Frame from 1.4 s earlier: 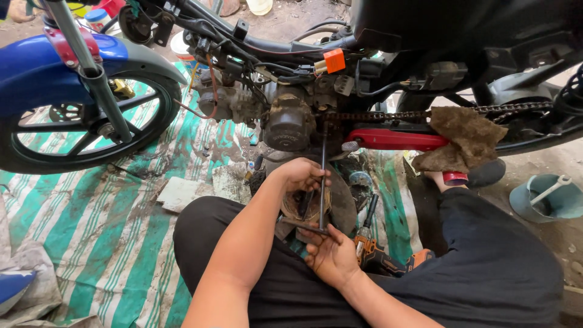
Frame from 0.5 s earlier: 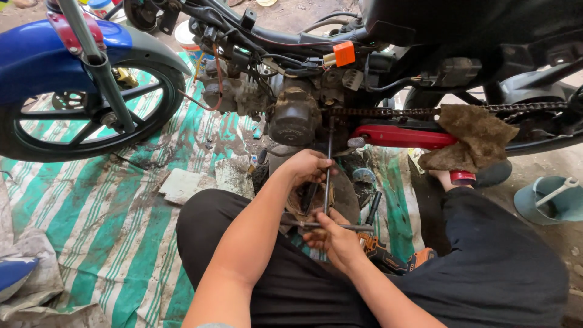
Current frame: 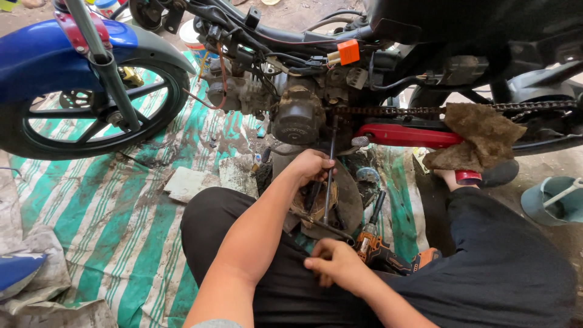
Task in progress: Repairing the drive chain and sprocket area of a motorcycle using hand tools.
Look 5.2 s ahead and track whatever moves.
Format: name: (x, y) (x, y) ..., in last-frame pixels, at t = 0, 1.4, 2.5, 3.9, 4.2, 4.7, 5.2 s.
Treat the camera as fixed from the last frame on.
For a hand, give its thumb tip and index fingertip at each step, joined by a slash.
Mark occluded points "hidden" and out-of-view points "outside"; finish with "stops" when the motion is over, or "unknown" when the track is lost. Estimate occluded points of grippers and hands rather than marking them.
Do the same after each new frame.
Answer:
T-handle socket wrench: (330, 180) (329, 182) (347, 186) stops
left hand: (332, 162)/(334, 166) (336, 164)/(331, 166) (343, 173)/(351, 177) (342, 177)/(349, 187) (345, 173)/(347, 183) (348, 174)/(343, 184) (345, 180)/(346, 188)
right hand: (310, 265)/(314, 263) (311, 220)/(334, 223) (342, 230)/(355, 247) (357, 219)/(339, 229) (334, 246)/(320, 256) (352, 227)/(340, 229) (347, 235)/(340, 254)

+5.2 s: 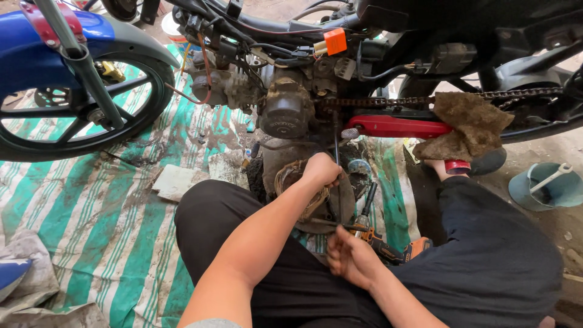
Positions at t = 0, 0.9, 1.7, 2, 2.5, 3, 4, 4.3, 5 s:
right hand: (342, 227)/(336, 246) (322, 254)/(328, 264) (333, 229)/(354, 198) (352, 210)/(342, 206) (334, 249)/(349, 251) (348, 233)/(352, 217) (337, 245)/(351, 247) (344, 222)/(344, 232) (339, 236)/(355, 225)

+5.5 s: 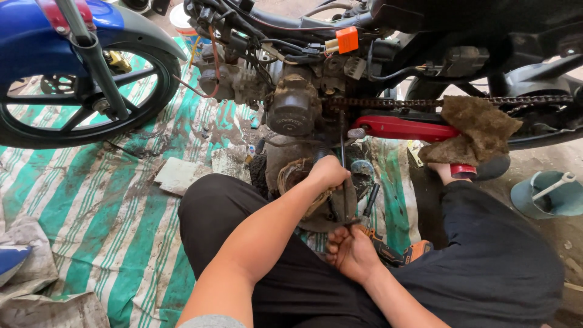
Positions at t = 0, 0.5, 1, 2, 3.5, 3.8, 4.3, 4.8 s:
right hand: (350, 223)/(342, 232) (351, 237)/(363, 243) (339, 220)/(352, 219) (332, 219)/(335, 210) (332, 262)/(359, 216) (337, 235)/(340, 206) (337, 236)/(334, 207) (343, 234)/(335, 207)

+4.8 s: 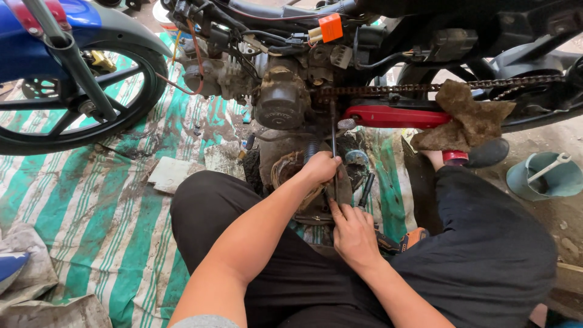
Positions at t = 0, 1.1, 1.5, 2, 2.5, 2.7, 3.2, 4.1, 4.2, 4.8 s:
left hand: (340, 158)/(338, 165) (343, 160)/(340, 163) (341, 158)/(344, 166) (344, 160)/(343, 168) (341, 161)/(334, 172) (338, 160)/(330, 169) (343, 171)/(328, 181) (351, 166)/(346, 177) (353, 165)/(346, 176) (348, 158)/(349, 172)
right hand: (338, 222)/(328, 196) (350, 207)/(346, 193) (328, 247)/(320, 244) (330, 219)/(348, 182) (323, 212)/(342, 184) (329, 206)/(344, 180) (324, 217)/(342, 185) (324, 216)/(334, 182) (322, 220)/(336, 182) (326, 218)/(342, 183)

